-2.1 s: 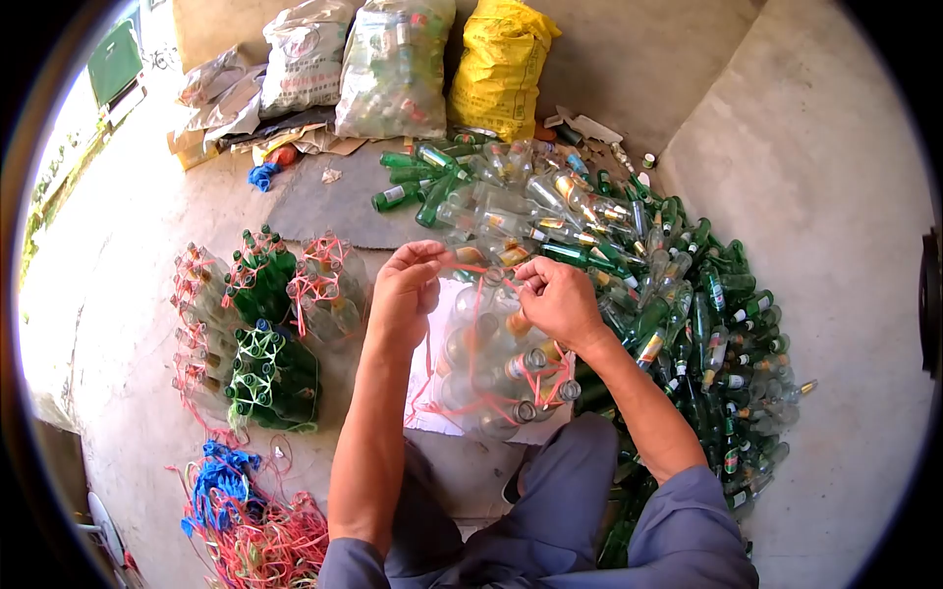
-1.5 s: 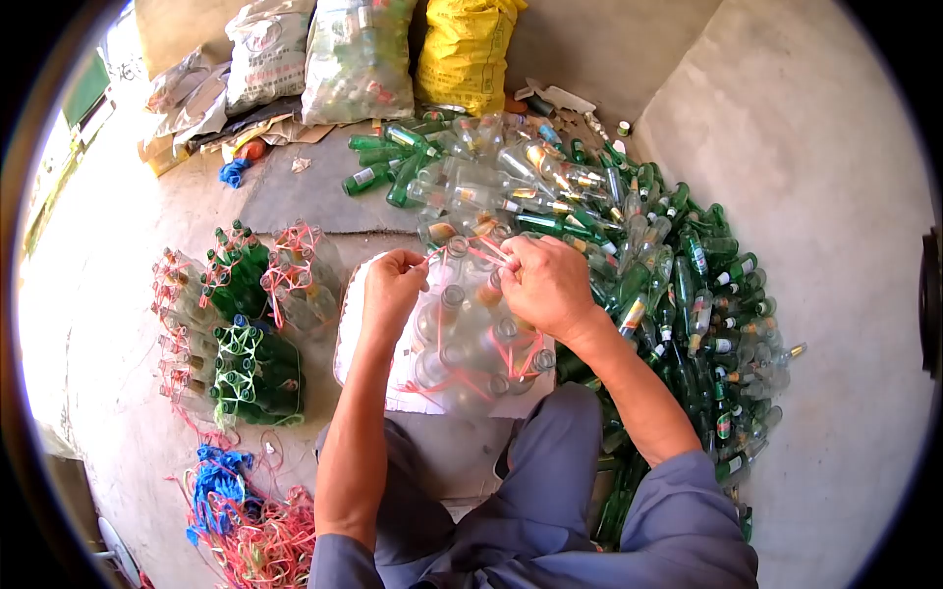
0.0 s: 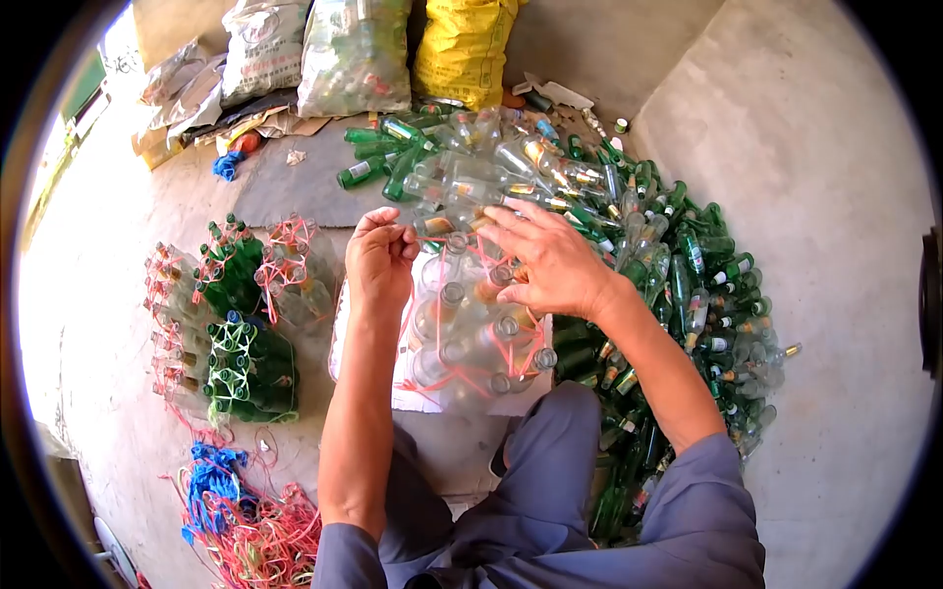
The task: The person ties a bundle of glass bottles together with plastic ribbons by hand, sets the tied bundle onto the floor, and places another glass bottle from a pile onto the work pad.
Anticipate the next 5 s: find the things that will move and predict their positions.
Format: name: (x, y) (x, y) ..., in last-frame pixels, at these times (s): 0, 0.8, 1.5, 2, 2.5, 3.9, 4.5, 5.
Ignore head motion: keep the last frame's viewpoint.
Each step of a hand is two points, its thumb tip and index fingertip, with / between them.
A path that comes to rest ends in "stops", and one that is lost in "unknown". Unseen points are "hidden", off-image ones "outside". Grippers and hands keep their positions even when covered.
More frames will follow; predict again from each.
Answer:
red plastic ribbon: (449, 250) (419, 250) (434, 228) (451, 206) (501, 269) (444, 275) stops
left hand: (398, 229)/(393, 213) (389, 217)/(386, 202) (401, 203)/(402, 190) (439, 160)/(441, 144) (484, 274)/(485, 257) (437, 272)/(436, 266) (440, 267)/(438, 257) (444, 271)/(436, 267)
right hand: (508, 294)/(487, 231) (506, 294)/(497, 272) (503, 294)/(485, 243) (508, 295)/(493, 255) (501, 290)/(486, 247) (490, 297)/(479, 302) (469, 275)/(458, 280) (453, 277)/(456, 272)

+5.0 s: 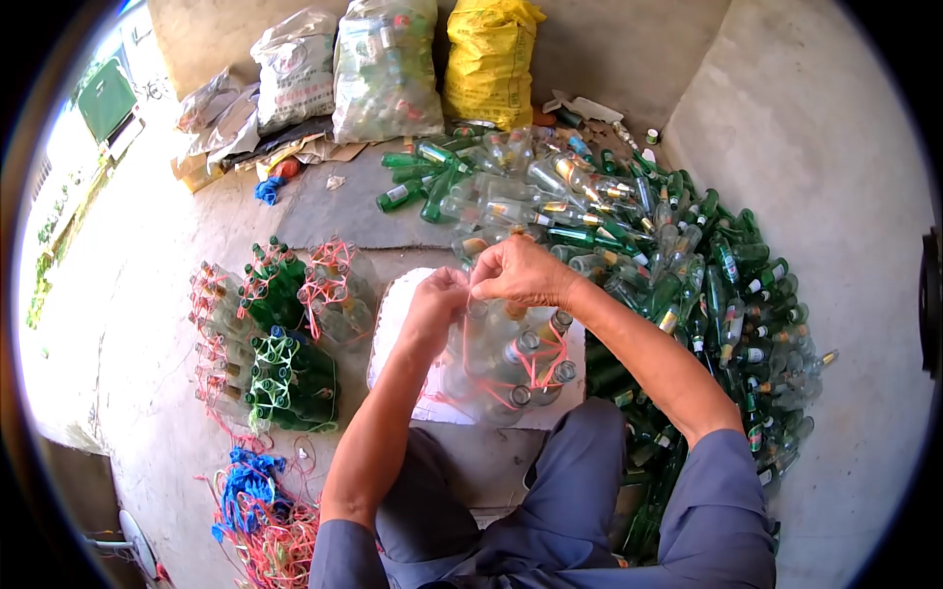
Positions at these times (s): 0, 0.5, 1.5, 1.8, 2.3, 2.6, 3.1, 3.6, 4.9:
red plastic ribbon: (469, 299) (487, 287) (496, 298) (478, 299) (457, 314) (453, 308) (485, 314) (507, 335) (478, 352)
left hand: (471, 289)/(463, 285) (480, 289)/(473, 289) (446, 313)/(434, 303) (433, 318)/(419, 314) (431, 318)/(418, 307) (420, 309)/(403, 299) (470, 301)/(462, 291) (546, 372)/(546, 365) (466, 389)/(462, 378)
right hand: (476, 295)/(479, 289) (515, 283)/(514, 279) (552, 325)/(537, 311) (551, 315)/(543, 296) (460, 287)/(493, 235) (470, 288)/(490, 242) (475, 283)/(481, 252) (473, 287)/(483, 263) (470, 325)/(484, 257)

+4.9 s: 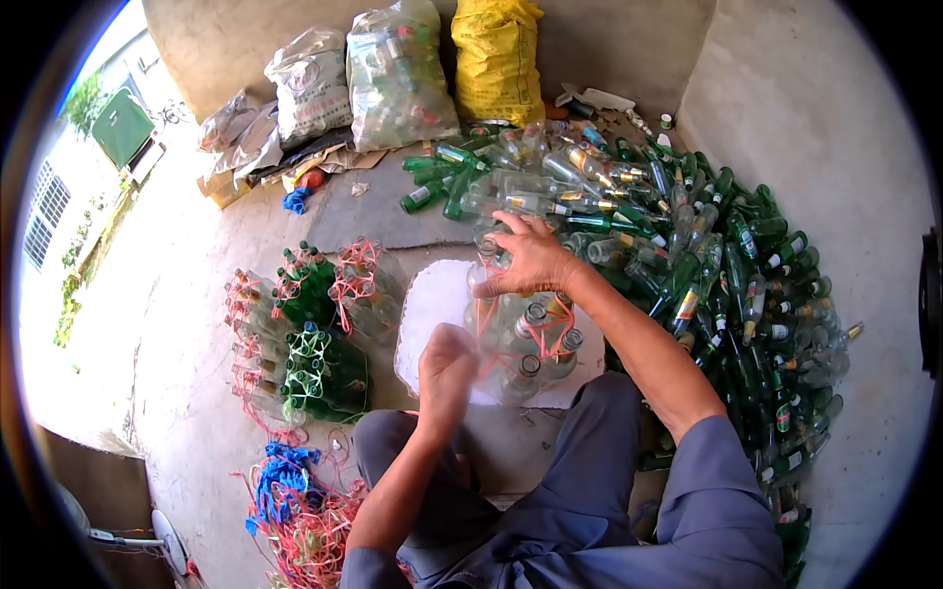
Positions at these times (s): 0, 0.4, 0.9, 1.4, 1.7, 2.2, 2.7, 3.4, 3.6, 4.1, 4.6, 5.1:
red plastic ribbon: (485, 321) (489, 328) (464, 327) (457, 312) (481, 314) (473, 315) (471, 314) (492, 309) (496, 312) (487, 319) (460, 320) (452, 315)
left hand: (475, 356)/(470, 345) (477, 354)/(475, 348) (442, 332)/(424, 325) (438, 312)/(424, 309) (474, 327)/(464, 325) (484, 320)/(470, 331) (479, 322)/(470, 331) (481, 319)/(476, 317) (467, 318)/(461, 312) (443, 333)/(432, 327) (429, 321)/(418, 315) (414, 313)/(399, 310)
right hand: (480, 300)/(493, 240) (501, 315)/(501, 236) (489, 318)/(501, 234) (491, 314)/(503, 236) (494, 304)/(504, 242) (498, 323)/(494, 325) (493, 312)/(493, 304) (547, 307)/(549, 296) (552, 333)/(549, 321) (542, 314)/(542, 285) (480, 302)/(491, 238) (483, 301)/(490, 243)

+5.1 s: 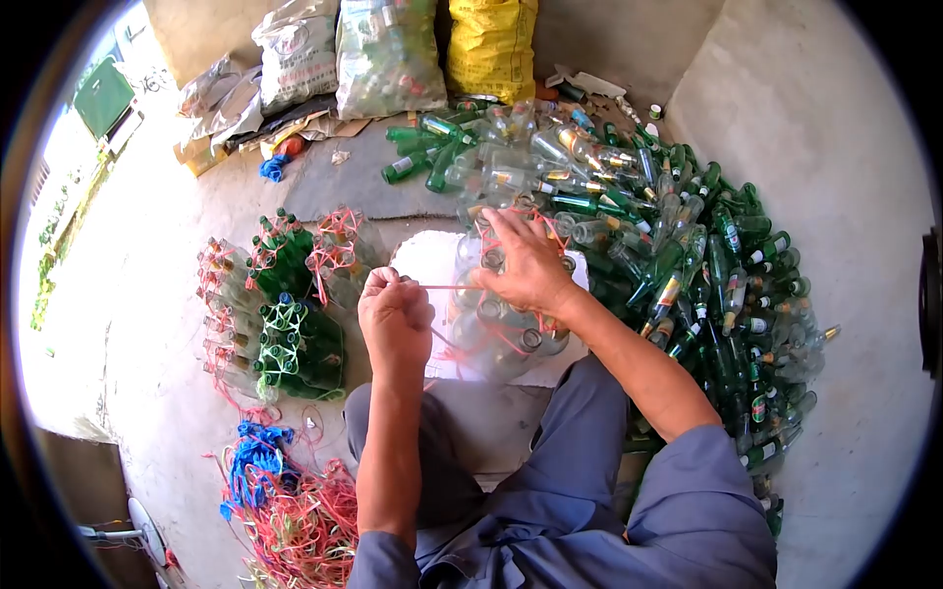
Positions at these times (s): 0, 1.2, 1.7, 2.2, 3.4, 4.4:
red plastic ribbon: (449, 287) hidden hidden hidden (493, 330) (520, 300)
left hand: (409, 283)/(393, 279) (486, 350)/(471, 352) (487, 335)/(475, 356) (489, 331)/(481, 352) (489, 353)/(478, 362) (494, 343)/(492, 347)
right hand: (480, 274)/(490, 214) (484, 269)/(498, 226) (503, 307)/(508, 308) (501, 318)/(490, 305) (517, 318)/(516, 300) (548, 270)/(554, 272)

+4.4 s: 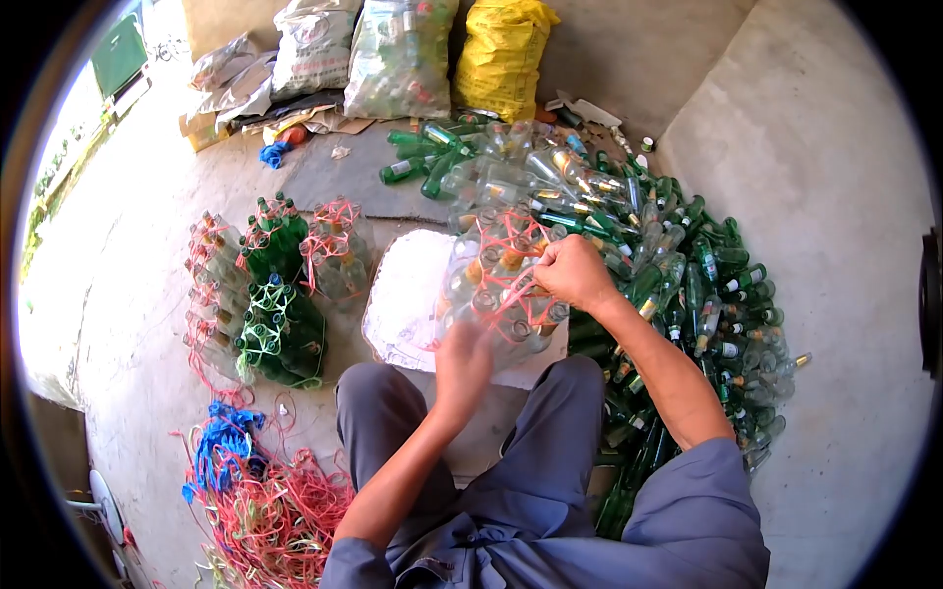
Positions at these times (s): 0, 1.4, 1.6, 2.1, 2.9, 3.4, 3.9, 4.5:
red plastic ribbon: (511, 294) (485, 354) (487, 368) (503, 345) (535, 299) (529, 300) (533, 295) (522, 246)
left hand: (483, 333)/(481, 337) (457, 430)/(452, 426) (469, 447)/(464, 441) (464, 435)/(467, 431) (488, 330)/(513, 308) (493, 325)/(518, 299) (495, 327)/(513, 299) (502, 318)/(510, 306)
right hand: (540, 270)/(544, 273) (522, 330)/(523, 332) (508, 367)/(511, 345) (493, 410)/(487, 395) (492, 360)/(503, 375) (453, 407)/(451, 395) (455, 405)/(456, 393) (569, 249)/(553, 286)

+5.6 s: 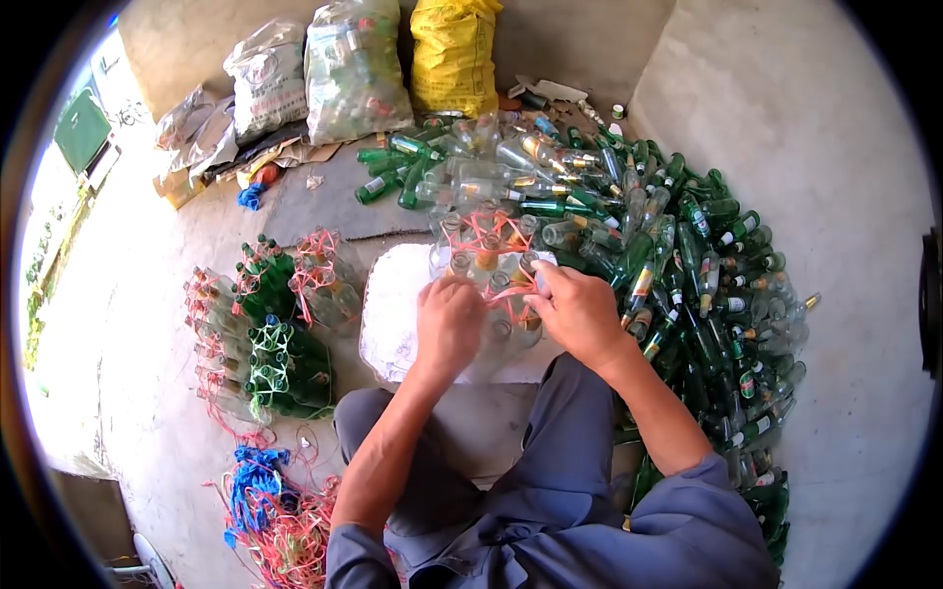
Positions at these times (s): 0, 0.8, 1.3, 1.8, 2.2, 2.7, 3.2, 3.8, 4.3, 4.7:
red plastic ribbon: (508, 293) (499, 287) (496, 295) stops
right hand: (534, 293)/(539, 280) (518, 278)/(527, 274) (510, 301)/(516, 303) (497, 303)/(502, 299) (492, 301)/(502, 310) (490, 314)/(484, 298) (494, 312)/(491, 296) (490, 300)/(492, 298) (492, 306)/(497, 299) (501, 315)/(507, 300)

